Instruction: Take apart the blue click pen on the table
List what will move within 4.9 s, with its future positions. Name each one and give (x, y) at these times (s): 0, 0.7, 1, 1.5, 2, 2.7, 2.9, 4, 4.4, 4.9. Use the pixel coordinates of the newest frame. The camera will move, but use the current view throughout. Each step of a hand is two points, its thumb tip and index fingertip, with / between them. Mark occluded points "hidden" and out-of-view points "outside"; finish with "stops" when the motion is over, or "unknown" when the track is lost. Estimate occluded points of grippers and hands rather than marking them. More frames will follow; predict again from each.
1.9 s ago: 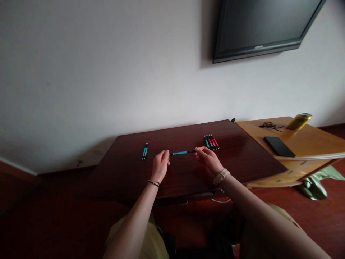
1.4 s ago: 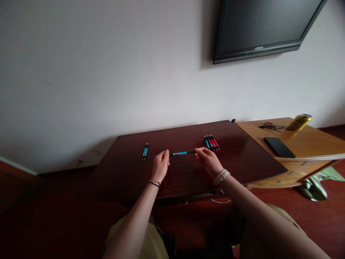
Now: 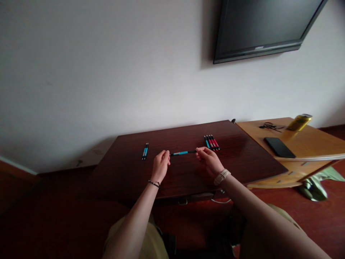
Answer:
blue pen barrel: (180, 153) (179, 153) (179, 154) (174, 154) (167, 158) (167, 159) (169, 160) stops
black pen grip with ink refill: (192, 152) (192, 152) (192, 152) (193, 151) (198, 155) (200, 159) (199, 159) (206, 160) stops
left hand: (169, 151)/(169, 160) (169, 152)/(169, 160) (170, 152)/(170, 161) (165, 152)/(165, 161) (158, 156)/(158, 164) (158, 157)/(158, 165) (160, 157)/(160, 166) (164, 160)/(162, 167) (165, 160)/(163, 167) (162, 159)/(160, 167)
right hand: (198, 149)/(199, 153) (198, 149)/(199, 153) (198, 149)/(199, 153) (200, 149)/(201, 153) (204, 152)/(205, 154) (207, 159)/(206, 158) (202, 159)/(202, 157) (189, 155)/(181, 160) (188, 155)/(182, 160) (184, 160)/(182, 159)

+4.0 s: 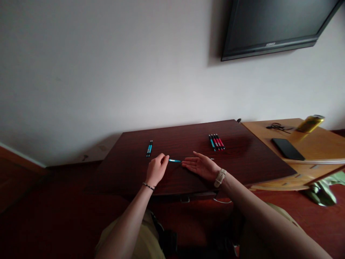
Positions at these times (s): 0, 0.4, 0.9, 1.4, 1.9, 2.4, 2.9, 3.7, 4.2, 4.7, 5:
blue pen barrel: (175, 160) (175, 161) (174, 159) (181, 159) stops
left hand: (168, 157)/(166, 164) (170, 157)/(167, 163) (167, 155)/(165, 163) (174, 156)/(172, 164) (177, 154)/(176, 162) (175, 153)/(173, 163) (174, 152)/(172, 164) (174, 153)/(173, 162) (173, 153)/(172, 163) stops
right hand: (193, 153)/(186, 158) (193, 153)/(186, 158) (188, 158)/(186, 156) (188, 159)/(188, 159) (192, 156)/(192, 157) (191, 158)/(192, 158) stops

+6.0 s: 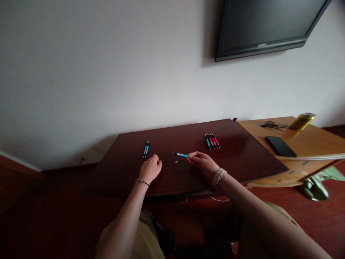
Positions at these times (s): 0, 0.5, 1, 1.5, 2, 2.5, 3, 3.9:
blue pen barrel: (182, 155) (185, 149) (181, 153) (173, 161) (172, 161) (173, 160) (173, 158) (161, 150)
left hand: (160, 161)/(159, 163) (160, 164)/(160, 164) (163, 160)/(165, 156) (166, 161)/(167, 158) (163, 162)/(164, 159) (164, 161)/(165, 159) (165, 158)/(166, 156) (150, 152)/(150, 150)
right hand: (190, 157)/(190, 157) (191, 154)/(191, 153) (189, 156)/(188, 155) (181, 163)/(181, 162) (179, 162)/(179, 162) (180, 161)/(180, 160) (181, 161)/(180, 161) (183, 161)/(183, 160)

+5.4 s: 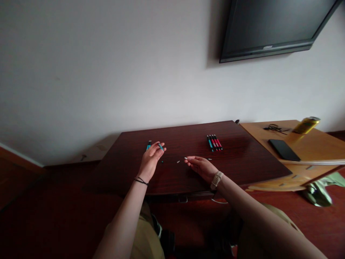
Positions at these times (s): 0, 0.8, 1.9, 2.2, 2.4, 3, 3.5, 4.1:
blue pen barrel: (161, 147) (181, 165) (167, 164) (166, 164) (166, 164) hidden hidden hidden
small white click mechanism piece: (185, 158) (179, 165) (180, 164) (180, 164) (180, 164) (181, 162) hidden hidden
left hand: (162, 150)/(160, 144) (182, 172)/(182, 154) (167, 170)/(167, 157) (166, 170)/(166, 155) (167, 171)/(166, 155) (180, 163)/(181, 164) (174, 160)/(175, 162) (169, 161)/(171, 161)
right hand: (188, 160)/(188, 159) (183, 165)/(181, 165) (183, 165)/(183, 164) (183, 165)/(182, 164) (183, 164)/(182, 164) (183, 162)/(181, 164) (185, 159)/(182, 162) (186, 158)/(183, 161)

